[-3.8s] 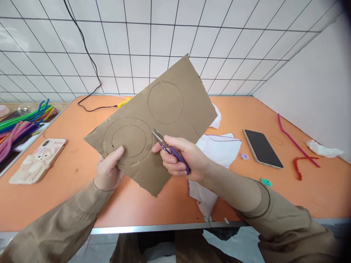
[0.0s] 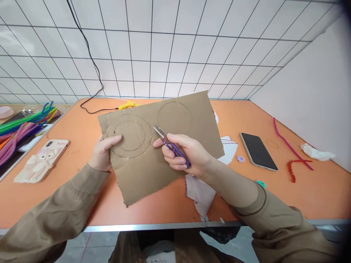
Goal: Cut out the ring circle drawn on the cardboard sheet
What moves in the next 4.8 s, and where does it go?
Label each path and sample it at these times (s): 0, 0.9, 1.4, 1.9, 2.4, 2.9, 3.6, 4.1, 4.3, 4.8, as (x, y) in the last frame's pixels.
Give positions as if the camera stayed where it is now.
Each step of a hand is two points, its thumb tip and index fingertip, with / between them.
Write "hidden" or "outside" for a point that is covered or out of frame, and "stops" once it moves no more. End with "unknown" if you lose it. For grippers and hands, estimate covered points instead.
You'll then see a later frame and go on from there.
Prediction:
left hand: (124, 135)/(125, 122) (127, 135)/(128, 117) (125, 134)/(124, 119) (129, 138)/(127, 120) (129, 141)/(129, 124) stops

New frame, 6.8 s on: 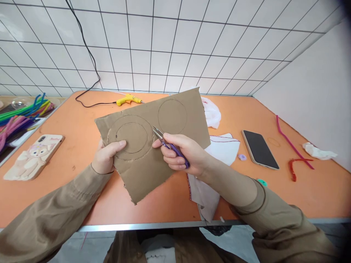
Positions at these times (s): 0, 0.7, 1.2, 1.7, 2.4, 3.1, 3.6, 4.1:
left hand: (127, 139)/(127, 122) (127, 142)/(127, 123) (126, 138)/(125, 120) (125, 139)/(124, 121) (127, 141)/(126, 120) (127, 143)/(126, 122) (133, 147)/(132, 127) (122, 132)/(121, 119)

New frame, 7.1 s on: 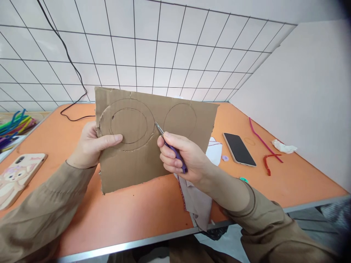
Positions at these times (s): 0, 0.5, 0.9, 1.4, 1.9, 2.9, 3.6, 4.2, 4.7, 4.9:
brown cardboard sheet with drawn circles: (157, 139) (158, 140) (154, 137) (155, 137) (142, 140) (144, 131) (150, 112) (152, 124) (151, 127) (151, 128)
purple-handled thread snips: (171, 146) (169, 146) (168, 144) (169, 145) (176, 145) (186, 138) (171, 146) (164, 151) stops
left hand: (123, 136)/(122, 129) (125, 134)/(124, 126) (124, 132)/(122, 125) (123, 133)/(121, 126) (104, 123)/(104, 118) (101, 117)/(105, 106) (114, 127)/(110, 118) (118, 149)/(116, 139) stops
right hand: (161, 134)/(163, 146) (162, 130)/(161, 144) (162, 129)/(158, 144) (163, 130)/(159, 145) (169, 128)/(163, 145) (185, 121)/(174, 140) (164, 133)/(159, 149) (157, 137)/(156, 152) stops

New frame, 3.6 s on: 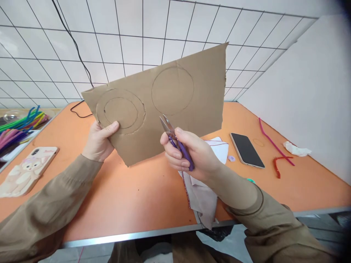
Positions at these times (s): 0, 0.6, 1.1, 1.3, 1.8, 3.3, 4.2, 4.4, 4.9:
brown cardboard sheet with drawn circles: (156, 108) (158, 120) (157, 123) (157, 124) (157, 125) (157, 131) (156, 136) stops
purple-handled thread snips: (177, 141) (170, 145) (172, 146) (172, 146) (172, 146) (169, 145) (169, 145) (169, 144) (170, 148)
left hand: (122, 122)/(118, 114) (126, 143)/(124, 134) (125, 145)/(123, 136) (125, 145)/(122, 135) (125, 145)/(123, 136) (125, 143)/(125, 134) (123, 142)/(124, 133) (124, 143)/(126, 135) (128, 152)/(130, 141)
right hand: (171, 128)/(165, 143) (163, 132)/(161, 146) (164, 131)/(163, 147) (164, 132)/(162, 146) (163, 132)/(162, 147) (161, 133)/(159, 146) (161, 132)/(157, 146) (161, 131)/(158, 145) (160, 135)/(159, 148)

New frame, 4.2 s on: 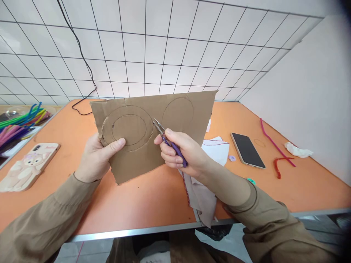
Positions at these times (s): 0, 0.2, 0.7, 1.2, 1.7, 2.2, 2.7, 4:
brown cardboard sheet with drawn circles: (157, 133) (158, 134) (158, 135) (158, 135) (157, 138) (138, 120) (152, 146) (151, 188)
purple-handled thread snips: (170, 142) (171, 141) (171, 145) (170, 146) (167, 145) (163, 152) (167, 145) (165, 150)
left hand: (125, 138)/(125, 130) (126, 140)/(128, 131) (129, 149)/(131, 138) (128, 149)/(130, 139) (126, 143)/(127, 136) (106, 127)/(102, 119) (121, 141)/(125, 133) (129, 148)/(135, 147)
right hand: (162, 129)/(159, 143) (162, 128)/(159, 142) (161, 132)/(160, 146) (159, 136)/(164, 147) (159, 134)/(157, 146) (155, 141)/(146, 149) (160, 135)/(151, 142) (162, 153)/(156, 149)

